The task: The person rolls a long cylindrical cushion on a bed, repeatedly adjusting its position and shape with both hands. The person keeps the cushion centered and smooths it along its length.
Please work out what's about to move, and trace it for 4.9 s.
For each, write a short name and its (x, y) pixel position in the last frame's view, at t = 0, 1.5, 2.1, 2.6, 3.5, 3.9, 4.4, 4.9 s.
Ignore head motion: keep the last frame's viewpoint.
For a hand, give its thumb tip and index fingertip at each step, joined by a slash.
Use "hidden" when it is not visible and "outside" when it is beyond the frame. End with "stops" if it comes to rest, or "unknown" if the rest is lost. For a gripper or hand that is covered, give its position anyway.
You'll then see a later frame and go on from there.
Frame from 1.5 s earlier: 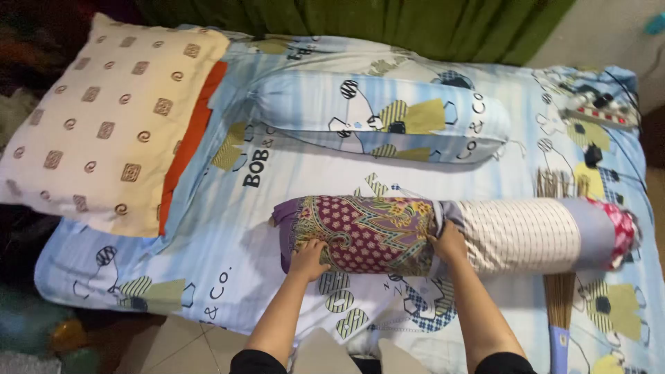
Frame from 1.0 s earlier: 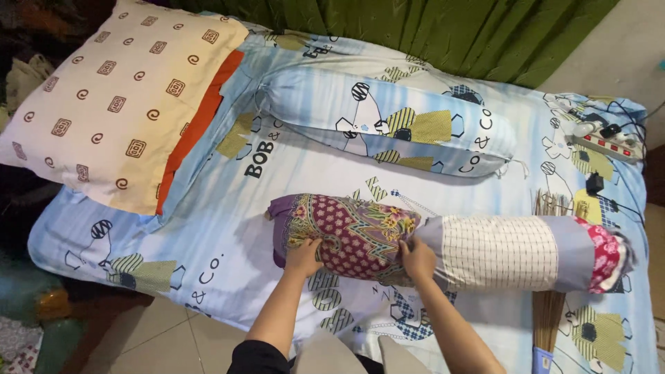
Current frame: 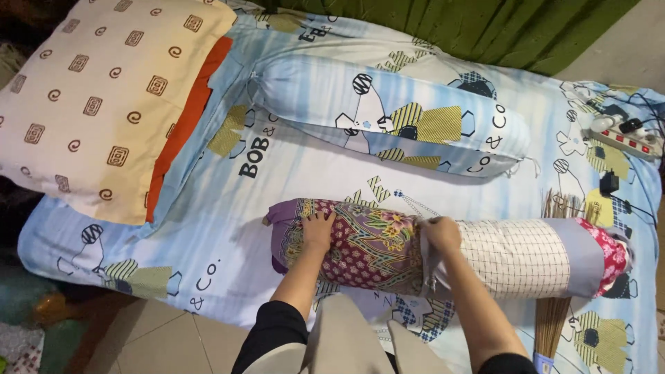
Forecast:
patchwork patterned bolster cushion: (447, 253) (457, 298) (468, 261) (464, 260) (460, 259) (457, 263) (456, 261) (445, 270)
left hand: (329, 238)/(332, 214) (341, 287)/(340, 236) (330, 247)/(333, 237) (341, 255)/(332, 229) (339, 267)/(329, 239) (338, 267)/(328, 238) (339, 267)/(327, 243) (336, 269)/(333, 225)
right hand: (418, 226)/(425, 227) (450, 295)/(466, 284) (485, 276)/(502, 272) (452, 259)/(458, 252) (413, 230)/(422, 227) (420, 256)/(430, 258) (426, 236)/(434, 239) (400, 247)/(411, 238)

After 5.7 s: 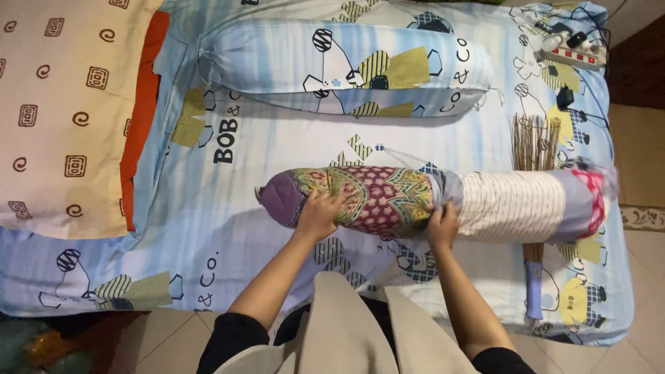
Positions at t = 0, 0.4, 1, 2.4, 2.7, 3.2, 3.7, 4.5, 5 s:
patchwork patterned bolster cushion: (436, 204) (438, 211) (433, 210) (446, 237) (446, 190) (434, 191) (431, 192) (420, 196) (425, 202)
left hand: (330, 217)/(344, 194) (337, 218)/(334, 179) (322, 233)/(330, 201) (311, 230)/(311, 219) (312, 219)/(317, 202) (320, 219)/(314, 185) (315, 220)/(314, 189) (311, 227)/(314, 195) (331, 221)/(317, 194)
right hand: (438, 211)/(438, 206) (423, 217)/(427, 214) (391, 199)/(394, 199) (451, 225)/(457, 211) (463, 211)/(473, 196) (409, 188)/(415, 190) (401, 179)/(411, 184) (372, 191)/(373, 189) (391, 223)/(399, 224)

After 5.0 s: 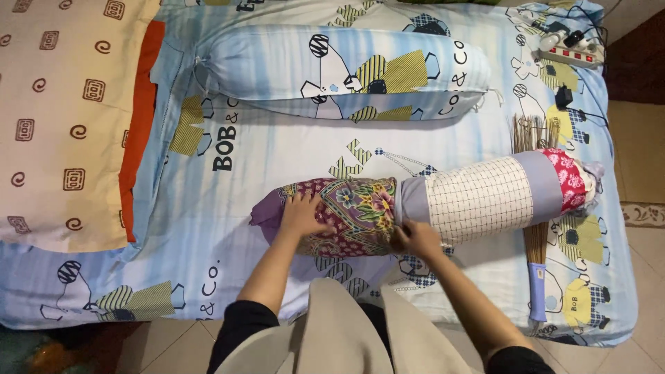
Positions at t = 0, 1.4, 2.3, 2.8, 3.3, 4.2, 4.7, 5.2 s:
patchwork patterned bolster cushion: (428, 208) (448, 205) (447, 210) (450, 210) (449, 214) (449, 231) (453, 253) (457, 186)
left hand: (334, 228)/(320, 200) (332, 237)/(327, 213) (333, 234)/(331, 200) (332, 237)/(332, 206) (335, 239)/(330, 210) (329, 231)/(324, 198) (322, 245)/(322, 225) (312, 215)/(323, 198)
right hand: (395, 229)/(402, 230) (444, 238)/(446, 222) (411, 198)/(417, 197) (406, 191)/(410, 192) (412, 190)/(417, 190) (450, 219)/(441, 197) (469, 250)/(466, 238) (495, 200)/(494, 194)

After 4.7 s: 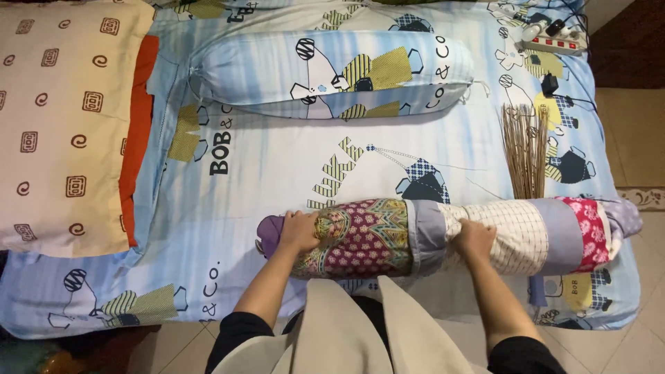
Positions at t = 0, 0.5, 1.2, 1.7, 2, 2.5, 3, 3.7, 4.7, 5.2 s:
patchwork patterned bolster cushion: (445, 238) (442, 171) (434, 186) (429, 185) (423, 188) (422, 190) (417, 191) (415, 189) (422, 215) (422, 206)
left hand: (316, 239)/(315, 219) (303, 208)/(313, 190) (318, 224)/(313, 210) (315, 229)/(313, 219) (311, 229)/(310, 219) (310, 227)/(309, 217) (309, 228)/(305, 215) (309, 195)/(304, 163) (309, 238)/(303, 204) (298, 213)/(308, 197)
right hand: (461, 235)/(458, 224) (482, 183)/(480, 177) (390, 203)/(393, 198) (382, 178)/(384, 176) (385, 211)/(392, 190) (402, 214)/(391, 200) (377, 229)/(381, 208) (371, 200)/(373, 205) (397, 204)/(405, 208) (395, 214)/(398, 212)

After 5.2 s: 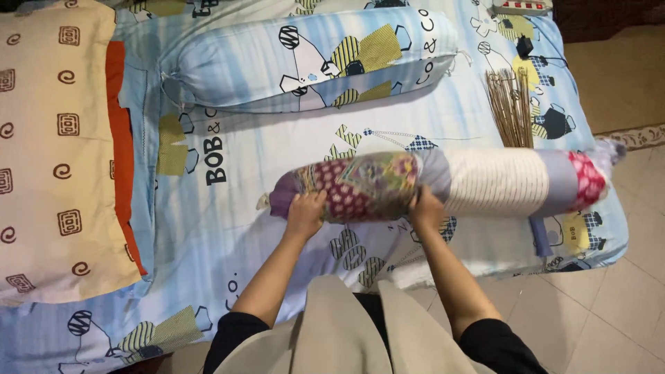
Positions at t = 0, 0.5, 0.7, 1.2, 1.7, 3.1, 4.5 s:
patchwork patterned bolster cushion: (443, 184) (443, 188) (441, 188) (442, 192) (436, 193) (453, 225) (466, 174)
left hand: (316, 211)/(324, 193) (323, 221)/(321, 176) (323, 224)/(321, 180) (319, 227)/(322, 186) (315, 227)/(318, 186) (317, 234)/(309, 222) (359, 223)/(348, 200)
right hand: (414, 196)/(416, 193) (412, 201)/(422, 197) (410, 188)/(419, 185) (400, 182)/(413, 167) (387, 195)/(391, 184) (448, 220)/(451, 206) (414, 195)/(414, 185)

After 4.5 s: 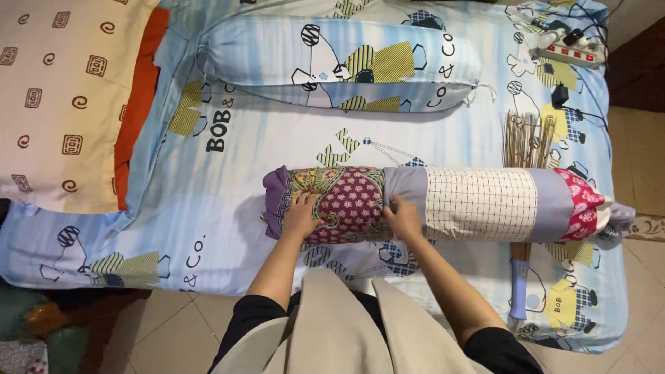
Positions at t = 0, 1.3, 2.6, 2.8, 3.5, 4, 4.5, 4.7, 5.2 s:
patchwork patterned bolster cushion: (439, 203) (426, 201) (430, 216) (434, 220) (429, 229) (427, 229) (426, 231) (423, 236) (428, 250)
left hand: (322, 219)/(319, 195) (316, 219)/(313, 196) (323, 233)/(315, 208) (323, 226)/(320, 214) (327, 213)/(317, 185) (324, 218)/(318, 189) (318, 223)/(317, 190) (319, 233)/(315, 194) (308, 236)/(313, 211)
right hand: (382, 209)/(388, 200) (368, 218)/(380, 219) (385, 212)/(394, 203) (385, 209)/(389, 211) (377, 225)/(389, 235) (374, 202)/(374, 205) (371, 207)/(373, 206) (389, 215)/(384, 209) (445, 254)/(449, 238)

